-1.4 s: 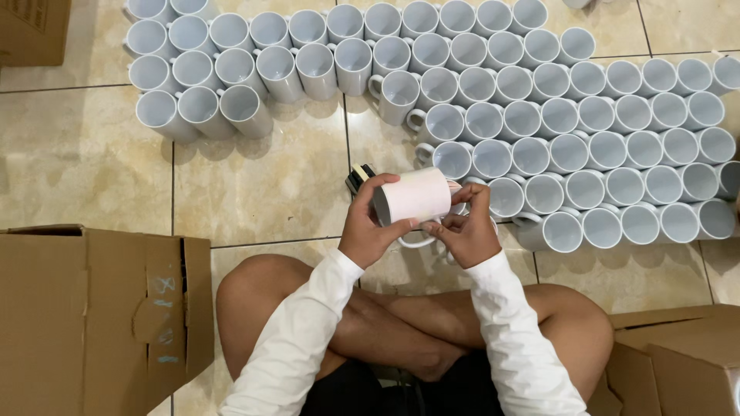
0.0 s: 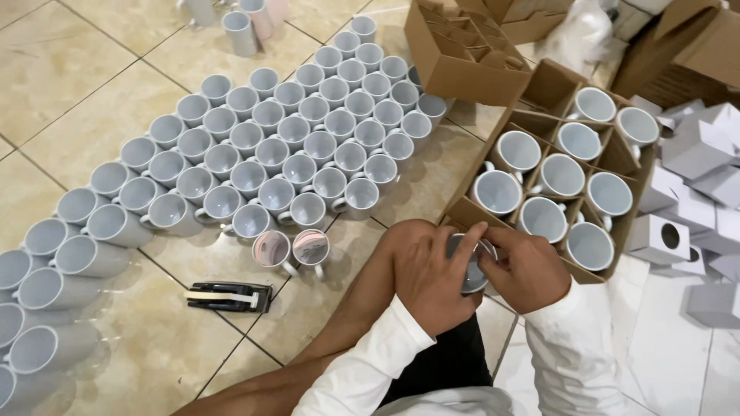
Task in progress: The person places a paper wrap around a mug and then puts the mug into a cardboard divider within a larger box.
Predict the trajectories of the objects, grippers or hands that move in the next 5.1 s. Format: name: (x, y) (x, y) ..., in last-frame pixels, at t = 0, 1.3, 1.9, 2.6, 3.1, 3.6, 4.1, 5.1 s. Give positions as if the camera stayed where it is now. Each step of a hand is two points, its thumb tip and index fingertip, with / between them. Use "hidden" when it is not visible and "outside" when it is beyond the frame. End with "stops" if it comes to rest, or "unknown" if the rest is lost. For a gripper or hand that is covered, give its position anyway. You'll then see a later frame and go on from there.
white mug wrapped in pale pink paper: (468, 262) (630, 235) (666, 152) (654, 149) (647, 155) (633, 158) (632, 161) (620, 172)
left hand: (475, 291)/(481, 223) (629, 231)/(594, 201) (620, 199)/(619, 169) (597, 191)/(616, 175) (590, 191)/(617, 174) (598, 188)/(615, 177) (598, 190)/(614, 177) (601, 194)/(619, 174)
right hand: (480, 254)/(480, 240) (652, 266)/(661, 251) (674, 168)/(685, 164) (663, 150)/(676, 145) (657, 150)/(670, 146) (619, 167)/(627, 159) (631, 180)/(638, 162) (639, 173)/(648, 158)

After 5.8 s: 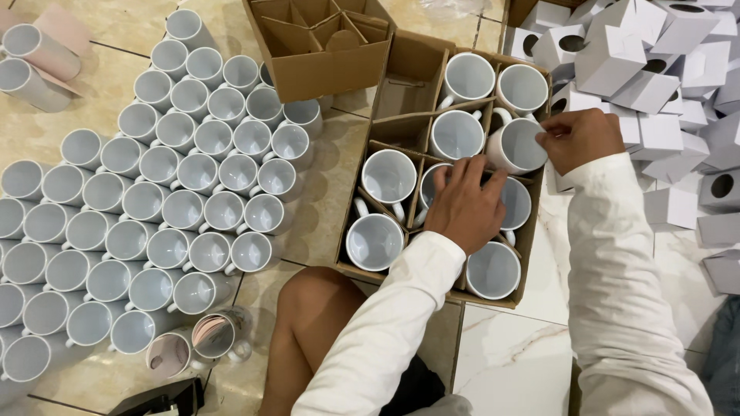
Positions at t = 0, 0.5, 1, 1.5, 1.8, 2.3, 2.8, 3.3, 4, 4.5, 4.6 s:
left hand: (492, 202)/(504, 173) (494, 204)/(503, 174) (506, 210)/(509, 173) (519, 215)/(518, 175) (520, 214)/(518, 171) (529, 216)/(511, 159) (516, 201)/(510, 152) (342, 261)/(332, 239) outside outside outside
right hand: (542, 135)/(542, 127) (536, 138)/(535, 132) (553, 133)/(541, 128) (545, 139)/(545, 136) (536, 138)/(539, 111) (514, 146)/(525, 114) (499, 147)/(510, 116) (508, 147)/(513, 115) outside outside outside

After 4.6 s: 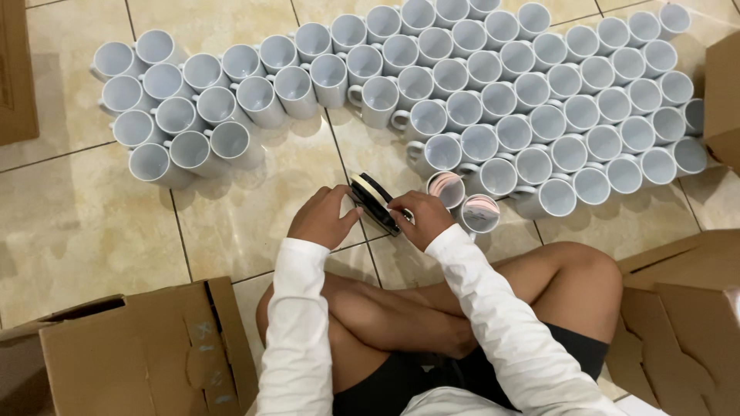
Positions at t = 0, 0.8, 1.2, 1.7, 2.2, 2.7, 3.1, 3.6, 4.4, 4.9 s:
white ceramic mug: (236, 144) (236, 144) (236, 144) (273, 151) (455, 255) (466, 231) (421, 202) (414, 185) (430, 199) (447, 196)
pink paper wrap: hidden hidden hidden hidden hidden hidden hidden (481, 180) (432, 202) (453, 198)
left hand: (358, 210)/(348, 191) (252, 163)/(231, 161) (226, 156)/(204, 160) (238, 163)/(227, 164) (443, 223)/(452, 219) (459, 219)/(456, 214) (417, 191)/(418, 190) (405, 186)/(404, 177) (423, 197)/(425, 187) (453, 219)/(422, 163)
right hand: (393, 214)/(390, 207) (273, 175)/(268, 167) (249, 167)/(233, 147) (282, 175)/(286, 172) (467, 237)/(471, 241) (526, 229)/(481, 216) (461, 197)/(459, 174) (478, 178)/(479, 173) (438, 221)/(440, 194) (454, 224)/(468, 191)

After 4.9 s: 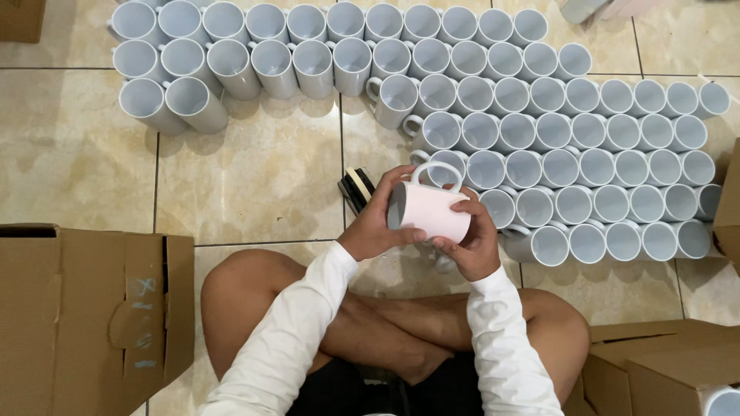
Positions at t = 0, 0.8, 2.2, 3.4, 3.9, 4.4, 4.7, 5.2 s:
white ceramic mug: (430, 210) (433, 215) (434, 224) (363, 169) (354, 166) (355, 168) (355, 167) (362, 172)
pink paper wrap: (436, 214) (437, 219) (438, 230) (366, 168) (359, 165) (360, 165) (361, 164) (368, 171)
left hand: (429, 236)/(413, 169) (420, 239)/(413, 175) (419, 256)/(420, 209) (367, 196)/(336, 153) (361, 192)/(332, 149) (363, 194)/(333, 151) (365, 193)/(333, 149) (369, 202)/(341, 157)
right hand: (430, 241)/(454, 210) (442, 240)/(453, 209) (448, 251)/(455, 219) (381, 235)/(387, 221) (385, 225)/(386, 225) (388, 232)/(389, 229) (392, 236)/(403, 229) (395, 249)/(405, 246)

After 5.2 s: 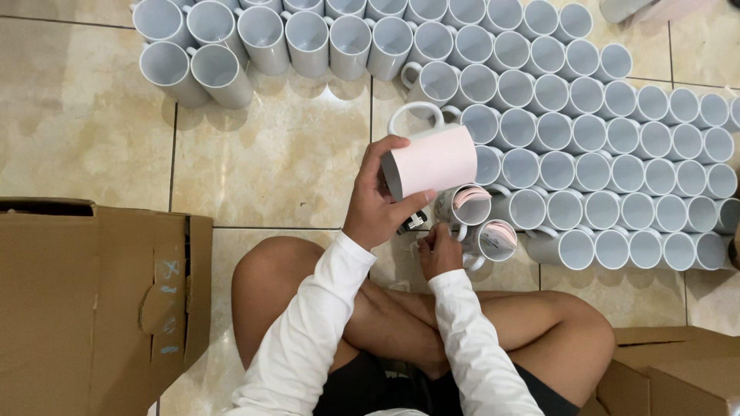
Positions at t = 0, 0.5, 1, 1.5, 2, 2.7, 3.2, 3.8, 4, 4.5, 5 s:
white ceramic mug: (429, 163) (460, 188) (461, 194) (459, 198) (462, 210) (462, 195) (439, 175) (420, 156) stops
pink paper wrap: (435, 162) (469, 196) (468, 208) (467, 209) (468, 223) (469, 202) (443, 176) (421, 156) stops
left hand: (433, 195)/(405, 144) (455, 226)/(446, 177) (458, 230)/(460, 189) (456, 233)/(461, 195) (455, 244)/(466, 210) (455, 235)/(450, 185) (435, 213)/(405, 143) (420, 193)/(369, 120) (418, 193)/(366, 120) (417, 194)/(369, 123) (424, 194)/(376, 125)
right hand: (422, 240)/(433, 238) (537, 207)/(538, 207) (480, 191)/(481, 188) (476, 194)/(481, 183) (479, 190)/(516, 151) (494, 227)/(535, 160) (423, 222)/(431, 211) (415, 214)/(416, 215) (419, 220)/(419, 220) (421, 229)/(442, 225) (437, 228)/(460, 236)

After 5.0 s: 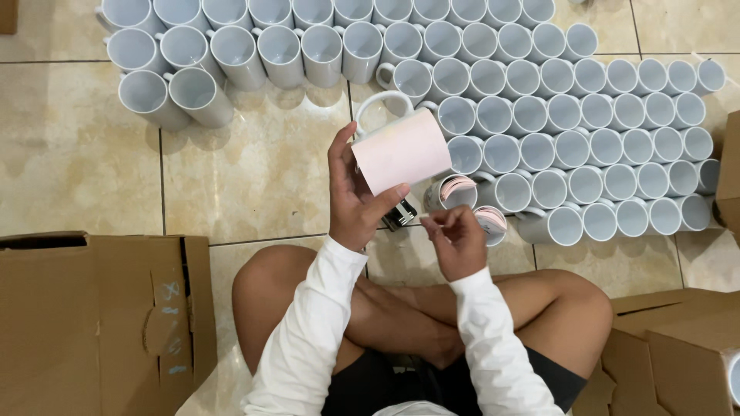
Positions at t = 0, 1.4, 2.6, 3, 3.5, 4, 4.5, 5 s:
white ceramic mug: (400, 154) (424, 166) (429, 172) (426, 176) (454, 187) (442, 186) (429, 182) (373, 170)
pink paper wrap: (401, 154) (427, 168) (430, 173) (427, 176) (454, 188) (440, 160) hidden hidden
left hand: (404, 189)/(351, 128) (427, 203)/(382, 142) (420, 206)/(396, 148) (418, 210)/(384, 141) (442, 215)/(398, 177) (434, 204)/(427, 204) (440, 204)/(428, 190) (378, 163)/(369, 159)
right hand: (425, 222)/(448, 226) (437, 185)/(476, 182) (434, 203)/(458, 163) (432, 210)/(459, 162) (444, 225)/(517, 159) (457, 209)/(508, 168) (472, 203)/(512, 161) (439, 224)/(442, 219)

